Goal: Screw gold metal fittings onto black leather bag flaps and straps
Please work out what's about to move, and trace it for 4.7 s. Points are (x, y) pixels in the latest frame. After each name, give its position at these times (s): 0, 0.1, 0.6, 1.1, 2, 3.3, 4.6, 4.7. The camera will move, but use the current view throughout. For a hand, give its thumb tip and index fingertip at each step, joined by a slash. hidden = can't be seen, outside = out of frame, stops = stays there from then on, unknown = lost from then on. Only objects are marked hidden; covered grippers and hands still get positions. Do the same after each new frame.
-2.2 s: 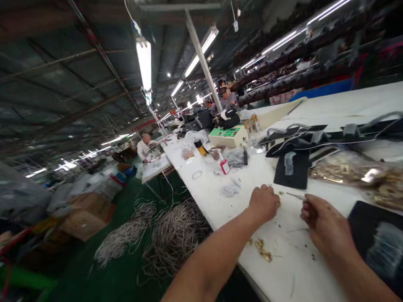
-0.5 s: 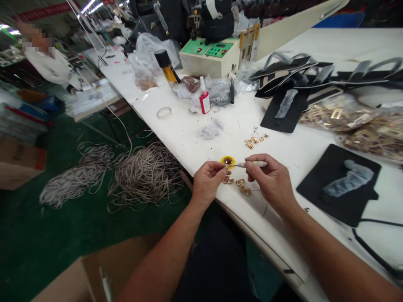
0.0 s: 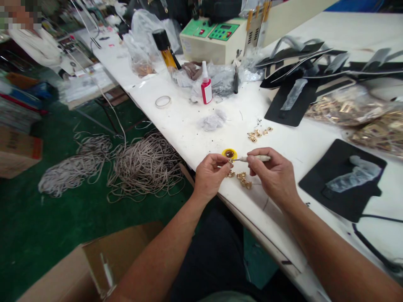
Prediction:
thin pointed applicator tool: (254, 159) (254, 160) (255, 160) (254, 158) (250, 153) (221, 127) stops
small gold metal fitting: (230, 164) (230, 165) (231, 165) (232, 166) (225, 161) (241, 171) hidden hidden
black leather bag flap with beige lining: (344, 179) (344, 179) (344, 179) (344, 179) (344, 179) (344, 179) (381, 192) outside
left hand: (233, 166)/(227, 161) (233, 166)/(227, 161) (233, 165)/(227, 161) (234, 167)/(231, 164) (225, 163)/(222, 161) (240, 177)/(229, 163) outside/(387, 218) outside/(400, 256)
right hand: (248, 158)/(248, 157) (247, 158)/(248, 158) (249, 159)/(249, 160) (248, 154)/(251, 162) (248, 154)/(248, 154) (251, 175)/(248, 168) unknown

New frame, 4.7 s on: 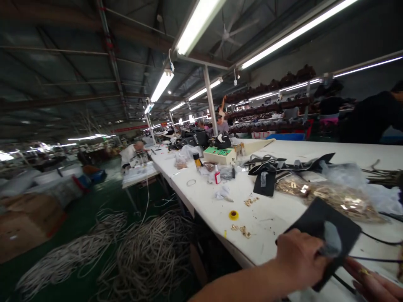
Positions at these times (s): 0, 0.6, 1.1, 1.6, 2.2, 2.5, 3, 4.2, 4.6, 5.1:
black leather bag flap with beige lining: (324, 239) (330, 273) outside outside outside outside outside outside outside outside

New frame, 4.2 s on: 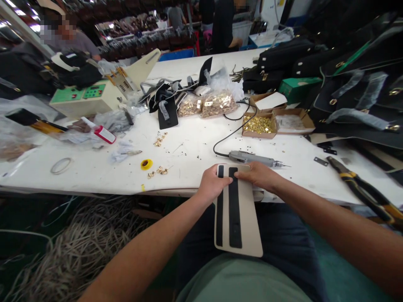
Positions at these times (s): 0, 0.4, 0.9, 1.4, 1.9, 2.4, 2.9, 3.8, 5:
right hand: (235, 175)/(238, 179) (236, 174)/(238, 177) (236, 174)/(237, 176) (276, 155)/(275, 154) (285, 144)/(283, 144) (285, 141)/(287, 146) (267, 152)/(267, 154) (236, 176)/(237, 178) (245, 166)/(244, 163)

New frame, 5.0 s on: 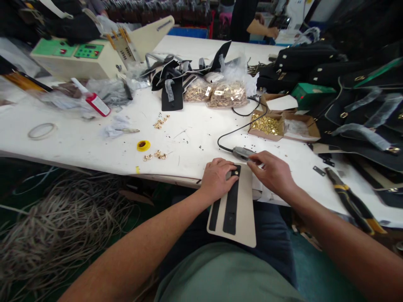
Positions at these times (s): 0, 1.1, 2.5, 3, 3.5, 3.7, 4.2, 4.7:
grey corded electric screwdriver: (251, 157) (280, 142) (272, 144) (272, 142) (258, 149) (251, 146) (239, 151) (234, 153)
left hand: (237, 177)/(238, 170) (237, 177)/(237, 169) (237, 176)/(238, 169) (237, 177)/(238, 169) (234, 174)/(236, 168) (232, 172)/(235, 165) (229, 167)/(234, 159) (232, 169)/(233, 163)
right hand: (249, 163)/(248, 160) (248, 146)/(251, 156) (239, 150)/(245, 157) (239, 149)/(246, 155) (234, 153)/(241, 158) (236, 151)/(243, 158) (230, 155)/(235, 154) (228, 158)/(236, 158)

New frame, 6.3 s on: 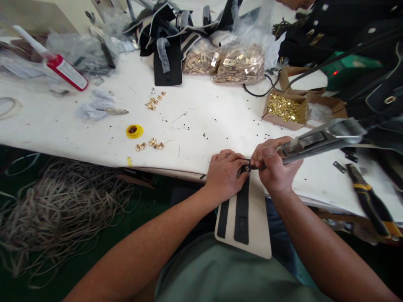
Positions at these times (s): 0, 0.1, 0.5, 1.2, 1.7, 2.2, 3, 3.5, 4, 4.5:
black leather bag flap with beige lining: (244, 214) (244, 214) (243, 215) (242, 214) (243, 214) (243, 207) (247, 214) (246, 212) (244, 215) (268, 223)
grey corded electric screwdriver: (313, 143) (314, 144) (324, 158) (315, 152) (329, 151) (275, 139) (277, 152) stops
left hand: (248, 173)/(249, 164) (248, 172)/(249, 165) (249, 173)/(250, 165) (249, 173)/(250, 165) (248, 173)/(249, 163) (247, 173)/(243, 153) (246, 184)/(245, 154) (247, 188)/(245, 185) (246, 192)/(248, 192) (255, 227)/(267, 230)
right hand: (263, 148)/(268, 155) (264, 148)/(269, 155) (268, 158)/(276, 161) (267, 155)/(273, 160) (281, 154)/(282, 160) (275, 146)/(277, 139) (254, 182)/(263, 182) (257, 185)/(263, 187) (265, 182)/(263, 184) (249, 172)/(246, 171)

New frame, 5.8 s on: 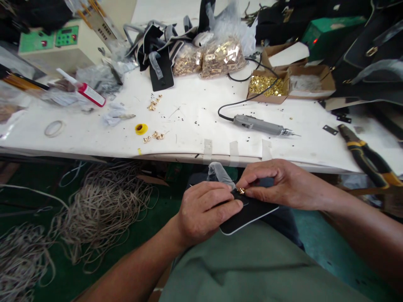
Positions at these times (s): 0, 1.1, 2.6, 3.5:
black leather bag flap with beige lining: (247, 211) (248, 212) (245, 205) (241, 205)
left hand: (233, 210)/(243, 207) (239, 210)/(246, 207) (244, 206)/(248, 204) (239, 206)/(245, 203)
right hand: (245, 194)/(240, 195) (247, 199)/(245, 201) (259, 218)/(242, 196) (253, 202)/(241, 197)

